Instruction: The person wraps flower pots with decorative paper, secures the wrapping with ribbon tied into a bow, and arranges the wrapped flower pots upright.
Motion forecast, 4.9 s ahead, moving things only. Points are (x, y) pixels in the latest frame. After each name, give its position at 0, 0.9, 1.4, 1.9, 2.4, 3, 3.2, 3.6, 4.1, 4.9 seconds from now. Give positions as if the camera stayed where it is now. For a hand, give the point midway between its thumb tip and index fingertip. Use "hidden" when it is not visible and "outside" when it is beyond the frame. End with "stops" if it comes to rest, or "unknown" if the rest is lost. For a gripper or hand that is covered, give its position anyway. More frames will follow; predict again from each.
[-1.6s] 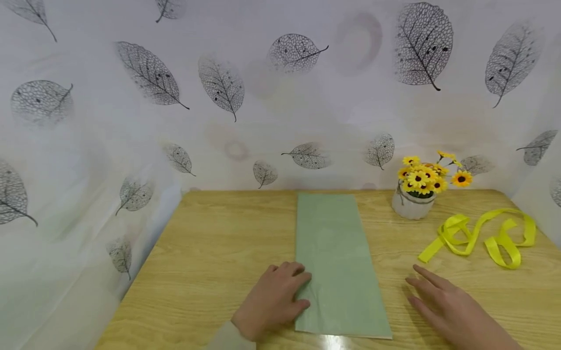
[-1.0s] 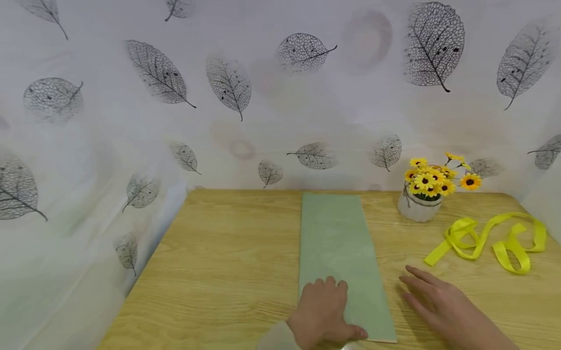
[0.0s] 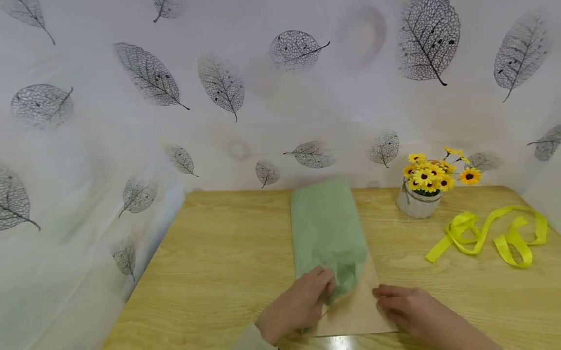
green and tan wrapping paper: (331, 253) (335, 253) (338, 257) (340, 259) (336, 258) (333, 258) (331, 259) stops
left hand: (329, 295) (337, 284) (322, 266) (305, 262) (290, 258) (277, 260) (273, 261) (265, 270) (264, 285) (260, 293)
right hand: (380, 313) (377, 325) (371, 318) (383, 324) (390, 326) (396, 328) (399, 328) stops

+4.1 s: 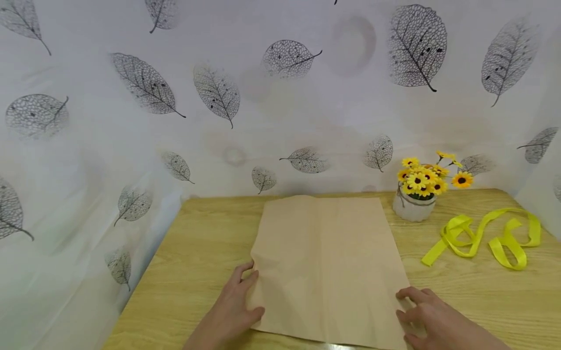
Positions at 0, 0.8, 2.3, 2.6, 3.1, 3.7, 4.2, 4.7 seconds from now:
left hand: (261, 291) (257, 300) (262, 302) stops
right hand: (399, 333) (399, 333) (425, 215) (427, 201) (414, 197) stops

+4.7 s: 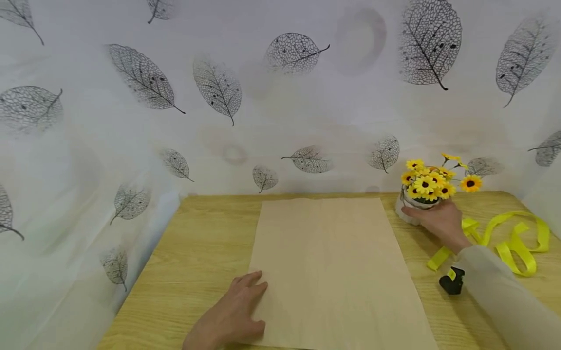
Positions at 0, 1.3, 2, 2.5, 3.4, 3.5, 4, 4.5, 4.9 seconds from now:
white pot of yellow flowers: (422, 196) (393, 197) (358, 211) (332, 219) (305, 230) (304, 230) stops
left hand: (263, 306) (330, 249) (335, 241) (312, 246) (290, 251) (289, 251) (289, 253) (286, 250) (290, 244)
right hand: (418, 198) (388, 205) (353, 220) (330, 226) (303, 236) (302, 237) (301, 240) (313, 237) (356, 255)

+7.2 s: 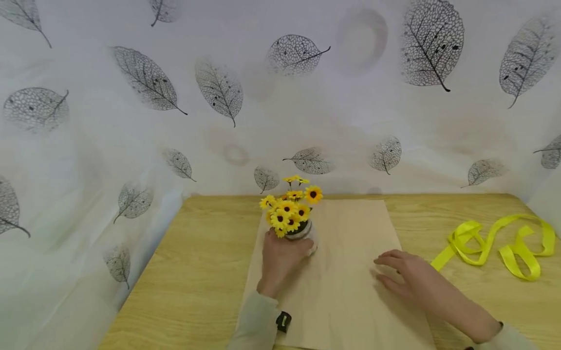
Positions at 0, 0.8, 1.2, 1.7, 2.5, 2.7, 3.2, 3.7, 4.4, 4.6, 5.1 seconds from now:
white pot of yellow flowers: (293, 225) (291, 225) (289, 223) (283, 224) (278, 230) (276, 232) (273, 234) stops
left hand: (302, 233) (293, 235) (294, 234) (295, 229) (288, 230) (287, 230) (284, 233) (283, 242) (299, 270) (299, 268) (281, 239)
right hand: (374, 272) (312, 231) (310, 230) (309, 220) (299, 222) (297, 224) (294, 224) (291, 229) stops

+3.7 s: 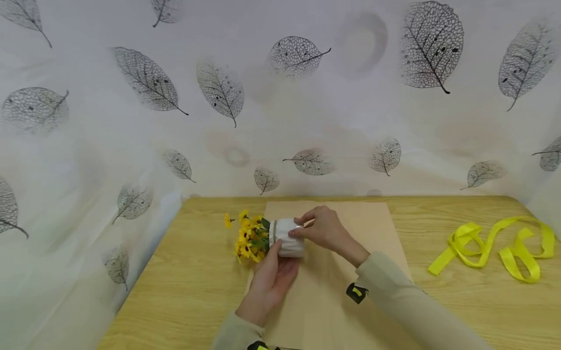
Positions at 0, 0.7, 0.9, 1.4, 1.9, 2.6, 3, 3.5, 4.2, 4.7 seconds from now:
left hand: (283, 244) (299, 271) (299, 270) (281, 240) (286, 239) stops
right hand: (291, 230) (291, 233) (291, 233) (292, 233) (291, 233) (342, 246) (366, 255) (399, 250) (399, 247) (396, 241)

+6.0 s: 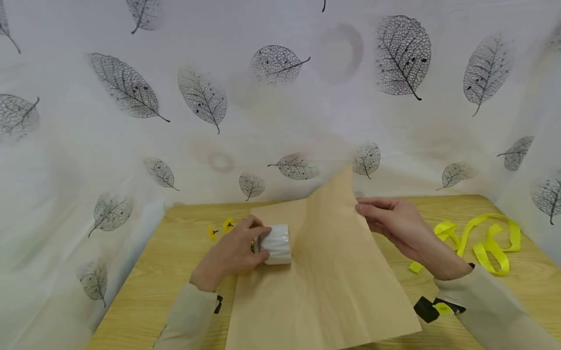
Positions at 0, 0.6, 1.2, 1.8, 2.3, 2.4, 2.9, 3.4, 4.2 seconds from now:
green and tan wrapping paper: (311, 272) (300, 272) (292, 270) (290, 266) (277, 257) (274, 256) (265, 259) (264, 264) (265, 264)
left hand: (270, 244) (270, 236) (272, 194) (269, 195) (243, 203) (240, 205) (233, 221) (231, 230) (253, 232)
right hand: (357, 204) (315, 199) (290, 205) (282, 210) (287, 232) (283, 239) (271, 256) (272, 247) (274, 244)

